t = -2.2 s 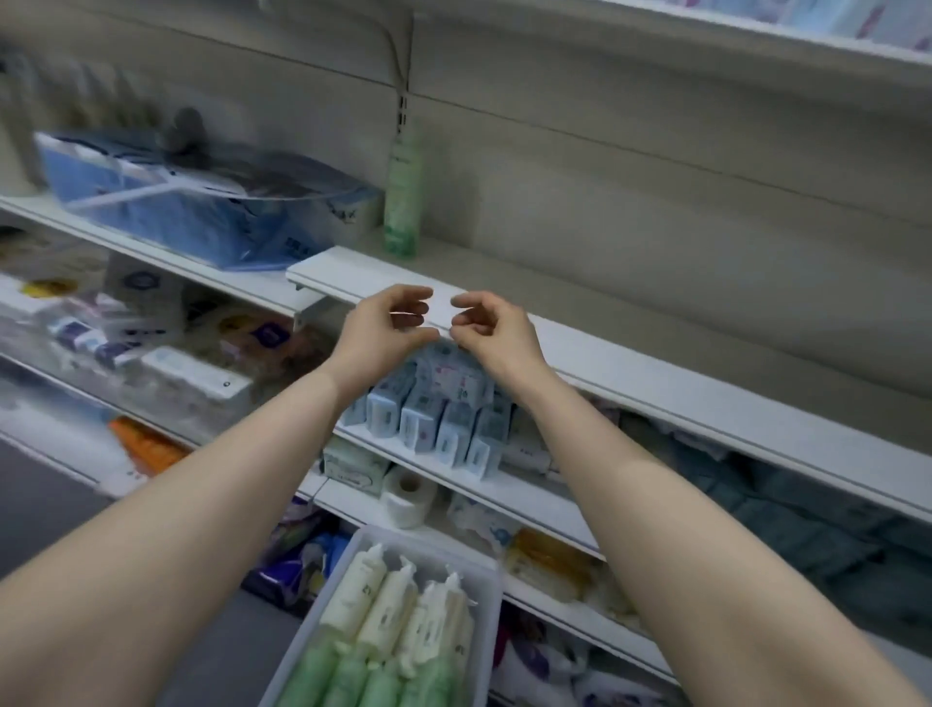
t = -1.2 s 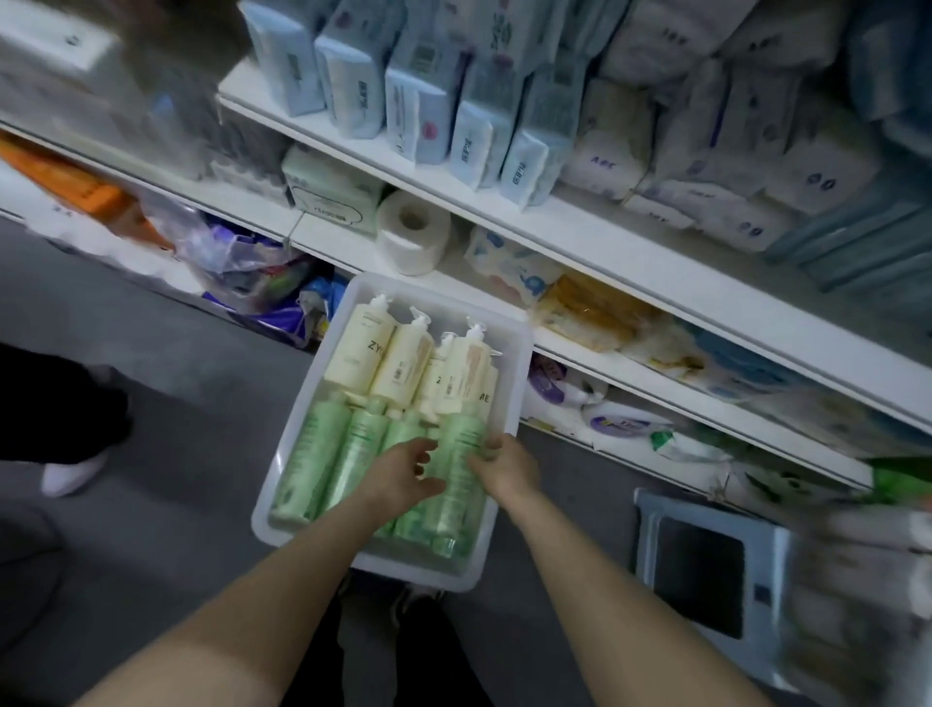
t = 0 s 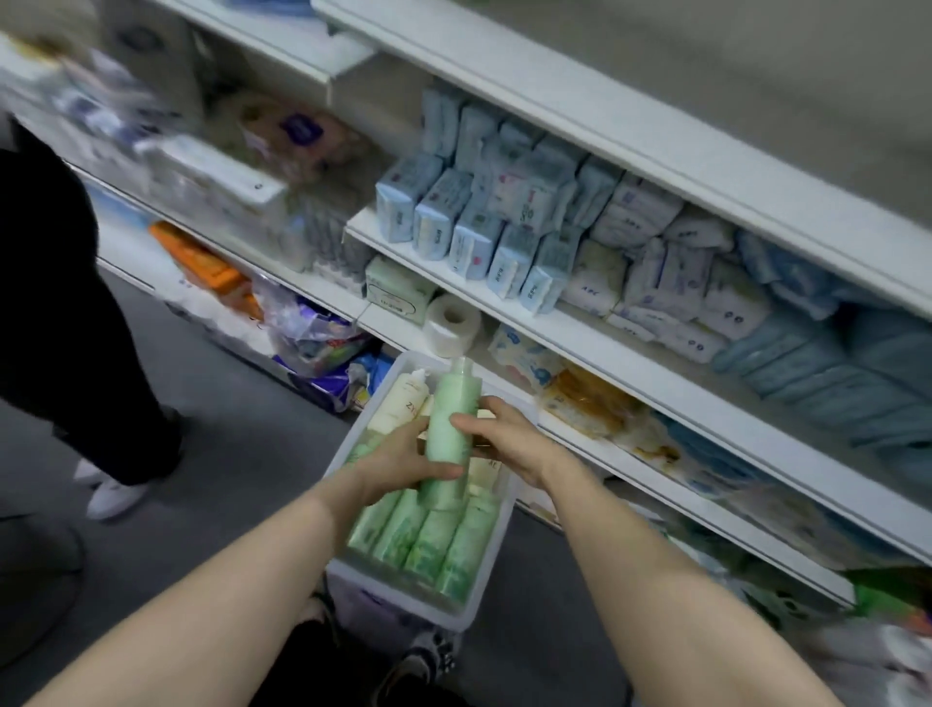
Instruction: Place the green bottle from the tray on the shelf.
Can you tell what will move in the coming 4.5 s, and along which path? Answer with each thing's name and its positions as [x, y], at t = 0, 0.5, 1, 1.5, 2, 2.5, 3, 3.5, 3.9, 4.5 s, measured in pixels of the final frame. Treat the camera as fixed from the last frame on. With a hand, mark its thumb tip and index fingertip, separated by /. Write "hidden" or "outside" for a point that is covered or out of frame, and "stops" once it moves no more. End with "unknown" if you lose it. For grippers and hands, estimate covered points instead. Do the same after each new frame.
green bottle: [451, 430] [450, 255] outside outside outside outside outside stops
left hand: [463, 473]/[454, 430] [454, 315]/[442, 252] [430, 9]/outside outside outside outside [413, 88]/[411, 24] [450, 396]/[449, 367] [407, 484]/[405, 456] [400, 505]/[404, 469]
right hand: [447, 424]/[457, 409] [444, 240]/[470, 220] outside outside outside outside [450, 62]/[439, 37] [465, 388]/[466, 376] [440, 471]/[448, 459] [419, 469]/[433, 457]

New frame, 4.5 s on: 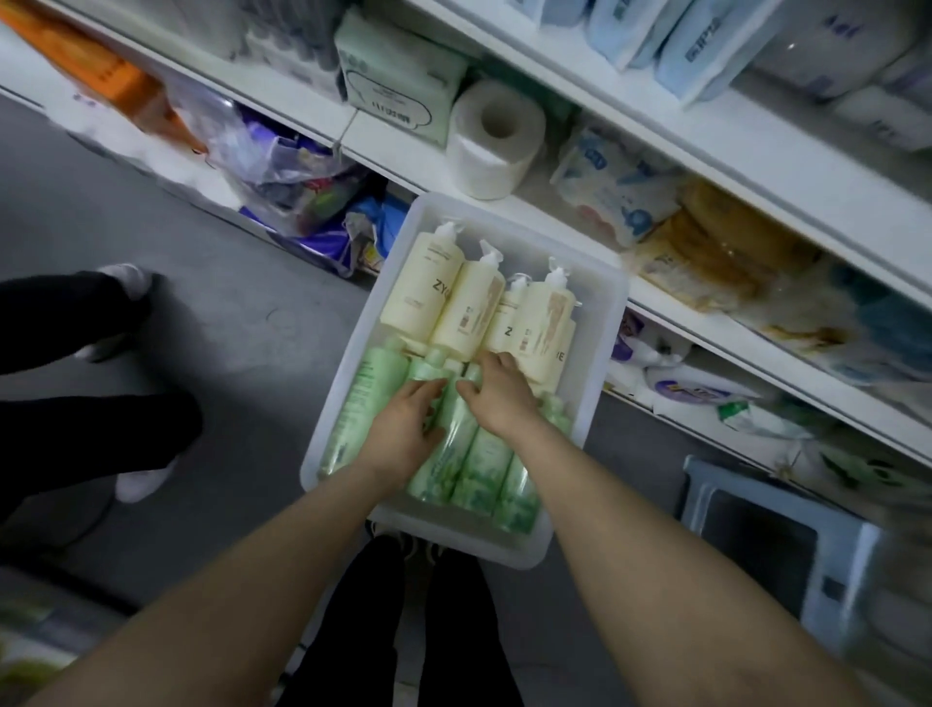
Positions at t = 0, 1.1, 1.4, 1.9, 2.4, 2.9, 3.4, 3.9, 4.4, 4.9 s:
green bottle: [449, 437] [449, 431] [473, 396] hidden hidden hidden hidden hidden hidden hidden
left hand: [440, 430]/[440, 378] [466, 492]/[428, 400] [516, 472]/[464, 350] unknown
right hand: [460, 376]/[477, 354] [446, 368]/[481, 339] [489, 259]/[500, 274] unknown

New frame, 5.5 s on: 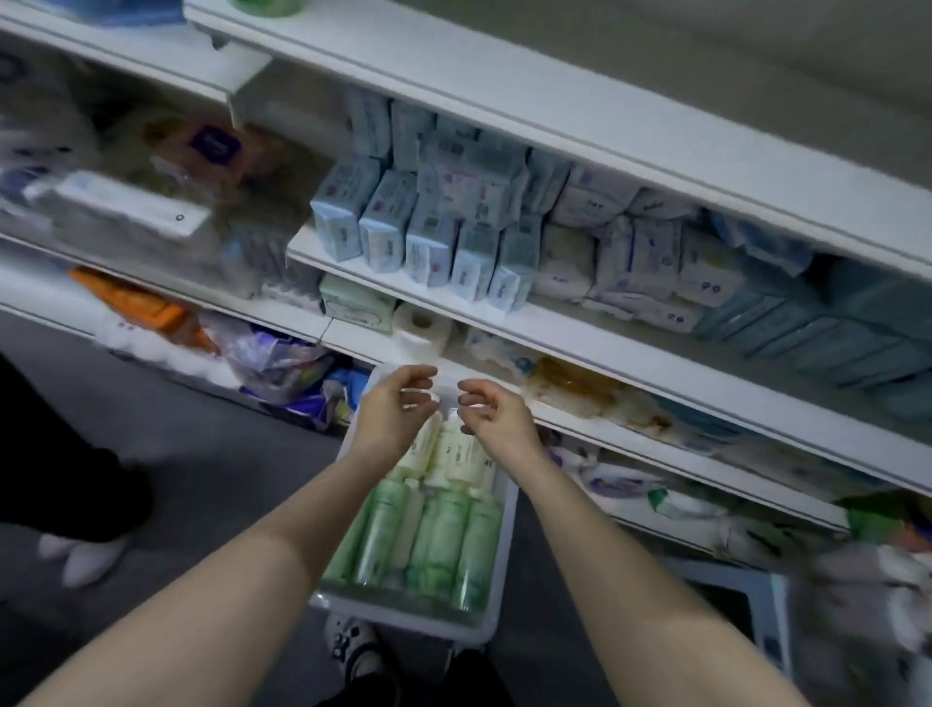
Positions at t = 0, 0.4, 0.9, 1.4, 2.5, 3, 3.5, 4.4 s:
green bottle: [444, 541] [444, 541] [448, 531] [436, 528] [467, 180] outside outside outside
left hand: [432, 407]/[435, 376] [439, 543]/[421, 514] [453, 561]/[425, 533] [448, 568]/[424, 540] [481, 246]/[449, 178] [506, 6]/outside outside outside
right hand: [466, 413]/[456, 391] [469, 510]/[466, 497] [465, 527]/[456, 507] [433, 518]/[445, 509] [463, 160]/[509, 134] outside outside outside

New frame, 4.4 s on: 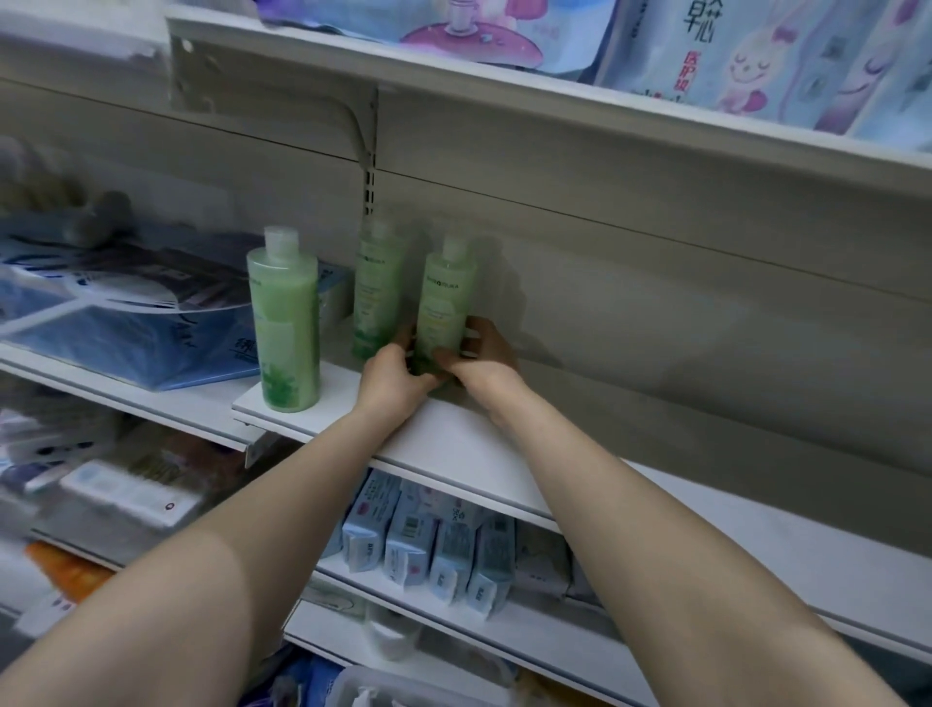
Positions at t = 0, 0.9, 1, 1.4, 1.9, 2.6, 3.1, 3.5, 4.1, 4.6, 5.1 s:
green bottle: outside outside outside outside outside outside outside outside [380, 426] [380, 350] [373, 329]
left hand: [447, 376]/[423, 344] [450, 633]/[454, 591] [438, 692]/[443, 645] outside outside outside outside outside [405, 484]/[384, 420] [396, 416]/[373, 362] [383, 397]/[366, 347]
right hand: [425, 353]/[452, 327] [460, 629]/[467, 591] [453, 698]/[460, 658] outside outside outside outside outside/[397, 687] [362, 449]/[421, 366] [372, 387]/[414, 326] [364, 369]/[398, 346]

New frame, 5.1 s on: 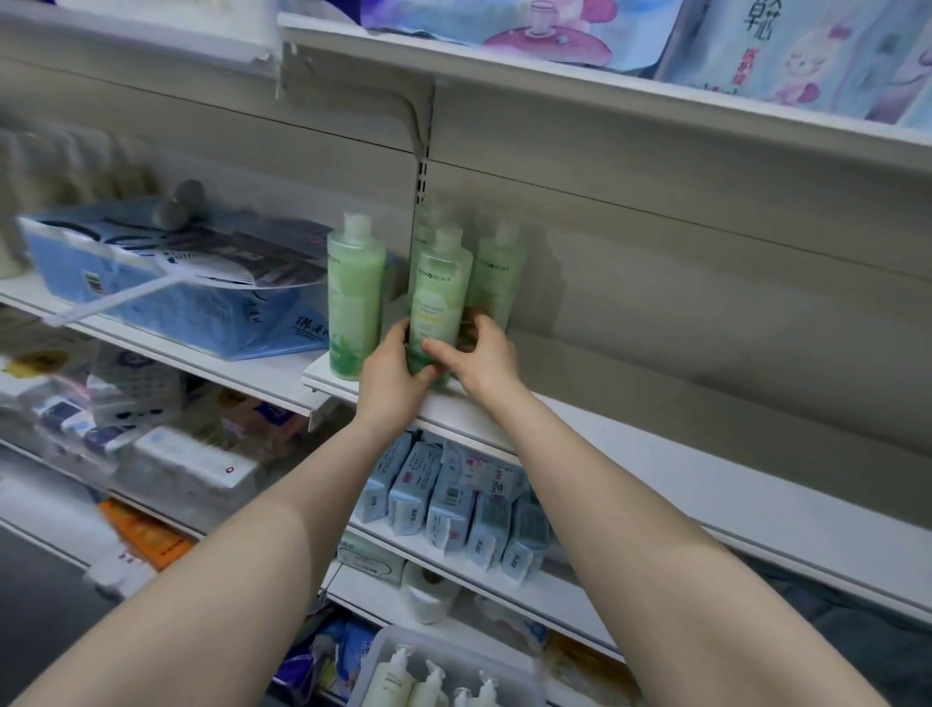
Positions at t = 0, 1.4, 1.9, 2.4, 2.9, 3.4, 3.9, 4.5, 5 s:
green bottle: outside outside outside outside outside outside outside [598, 414] [587, 319]
left hand: [438, 369]/[422, 324] outside outside outside outside outside outside [613, 457]/[575, 403] [586, 374]/[563, 340]
right hand: [422, 343]/[451, 324] outside outside outside outside outside [529, 641]/[520, 625] [587, 411]/[585, 394] [579, 321]/[584, 310]

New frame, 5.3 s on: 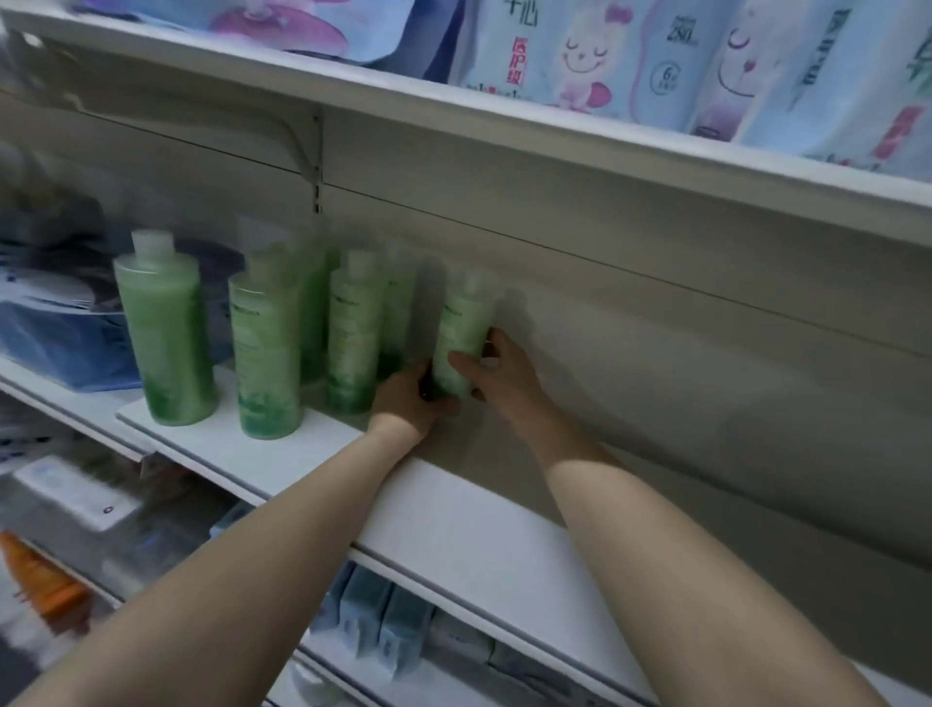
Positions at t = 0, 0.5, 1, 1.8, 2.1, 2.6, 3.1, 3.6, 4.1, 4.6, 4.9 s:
green bottle: [460, 338] [462, 329] [456, 329] [441, 357] stops
left hand: [462, 402]/[445, 370] [463, 389]/[445, 360] [444, 387]/[435, 363] [334, 565]/[344, 518] outside/[232, 681] outside outside outside outside outside outside
right hand: [443, 352]/[464, 334] [450, 347]/[465, 329] [453, 347]/[457, 331] [375, 561]/[375, 521] outside outside outside outside outside outside outside

